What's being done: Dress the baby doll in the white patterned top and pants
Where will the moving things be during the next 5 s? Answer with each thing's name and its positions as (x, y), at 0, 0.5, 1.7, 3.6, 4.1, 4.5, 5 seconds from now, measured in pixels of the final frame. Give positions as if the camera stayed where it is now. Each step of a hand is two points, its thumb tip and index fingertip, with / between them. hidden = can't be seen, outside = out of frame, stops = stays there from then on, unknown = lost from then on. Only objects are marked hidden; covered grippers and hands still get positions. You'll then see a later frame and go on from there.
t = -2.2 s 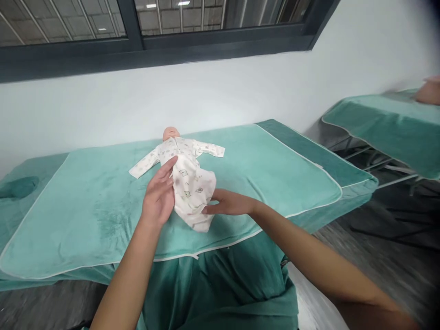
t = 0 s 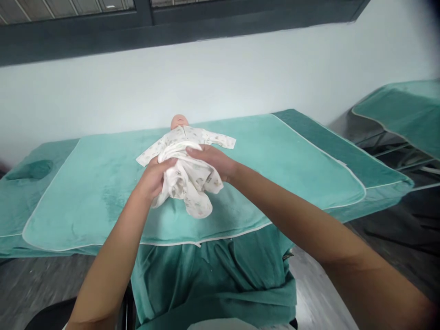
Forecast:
white patterned baby pants: (187, 178) (191, 189) (199, 210) (202, 164) (197, 168) (200, 163) (202, 176)
left hand: (183, 164)/(185, 157) (184, 184)/(188, 178) (202, 196)/(204, 197) (200, 142)/(198, 138) (194, 147)/(194, 145) (189, 170)/(183, 167) (200, 194)/(199, 193)
right hand: (184, 147)/(180, 157) (191, 146)/(183, 155) (208, 202)/(205, 194) (208, 157)/(207, 154) (196, 163)/(202, 162) (200, 136)/(201, 142) (198, 159)/(188, 147)

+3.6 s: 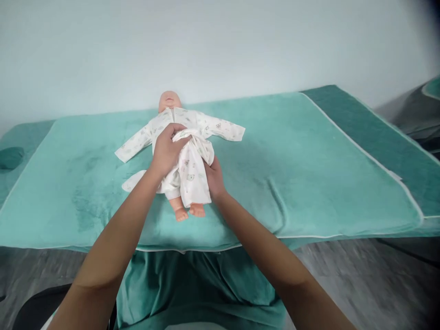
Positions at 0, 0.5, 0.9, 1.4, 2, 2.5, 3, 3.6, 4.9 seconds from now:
white patterned baby pants: (190, 169) (178, 181) (185, 171) (184, 195) (186, 192) (185, 184) (182, 185) (179, 183) (175, 206)
left hand: (188, 139)/(186, 133) (176, 150)/(178, 144) (171, 179)/(166, 172) (177, 222)/(178, 218) (170, 156)/(162, 158) (165, 147)/(166, 156) (163, 151)/(165, 153) (165, 153)/(171, 153) (160, 201)/(159, 189)
right hand: (200, 160)/(200, 152) (177, 174)/(186, 173) (186, 133)/(189, 140) (179, 170)/(168, 148) (181, 155)/(176, 154) (177, 160)/(173, 159) (175, 177)/(168, 169) (178, 185)/(172, 180) (167, 193)/(168, 186)

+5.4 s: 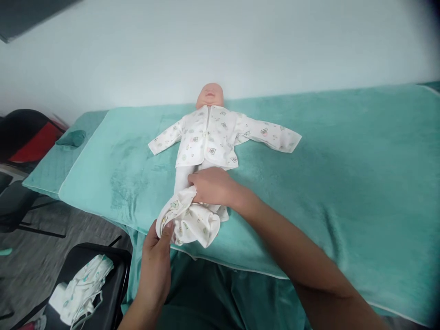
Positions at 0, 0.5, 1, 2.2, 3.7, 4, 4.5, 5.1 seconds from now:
white patterned baby pants: (191, 218) (190, 223) (192, 220) (190, 195) (196, 194) (197, 198) (194, 191) (200, 179)
white patterned baby top: (208, 137) (208, 137) (208, 137) (208, 137) (230, 137) (228, 126) stops
left hand: (171, 221)/(169, 208) (173, 223)/(174, 213) (173, 217)/(176, 208) (165, 155)/(171, 165) (175, 170)/(174, 168) (177, 186)/(176, 181) (178, 159)/(173, 157) (183, 144)/(177, 147)

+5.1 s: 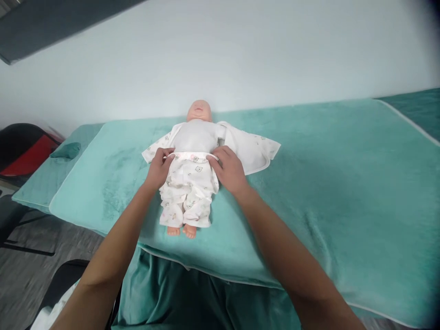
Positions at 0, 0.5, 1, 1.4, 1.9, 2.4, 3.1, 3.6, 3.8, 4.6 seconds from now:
white patterned baby pants: (189, 188) (191, 183) (190, 185) (193, 182) (194, 177) (193, 180) (194, 181) (194, 181) (193, 181) (199, 178)
left hand: (173, 154)/(168, 158) (178, 143)/(176, 152) (174, 165)/(175, 159) (176, 163)/(179, 157) (180, 151)/(174, 153) (172, 151)/(174, 149) (174, 149)/(170, 152) (176, 135)/(172, 138) (178, 138)/(176, 139) (181, 129)/(179, 132)
right hand: (208, 157)/(211, 162) (205, 138)/(216, 148) (210, 159)/(212, 158) (210, 159)/(213, 156) (205, 145)/(218, 147) (209, 149)/(214, 146) (212, 140)/(215, 145) (201, 140)/(208, 142) (198, 140)/(207, 141) (210, 124)/(216, 126)

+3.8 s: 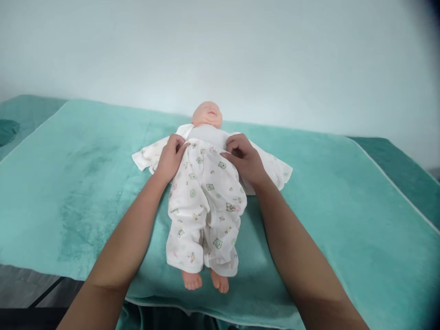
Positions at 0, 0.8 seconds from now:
left hand: (187, 143)/(184, 144) (188, 132)/(185, 134)
right hand: (221, 153)/(230, 155) (226, 133)/(233, 137)

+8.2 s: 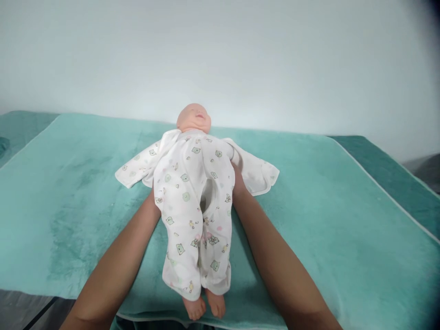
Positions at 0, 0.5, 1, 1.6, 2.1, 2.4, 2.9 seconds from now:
white patterned baby pants: (196, 207) (196, 205) (197, 206) (197, 204) (198, 198) (196, 199) (195, 204)
right hand: (215, 161)/(212, 159) (222, 154)/(209, 153) (223, 157)/(213, 157) (224, 160)/(219, 157) (224, 153)/(210, 153) (222, 176)/(222, 160) (205, 283)/(197, 272)

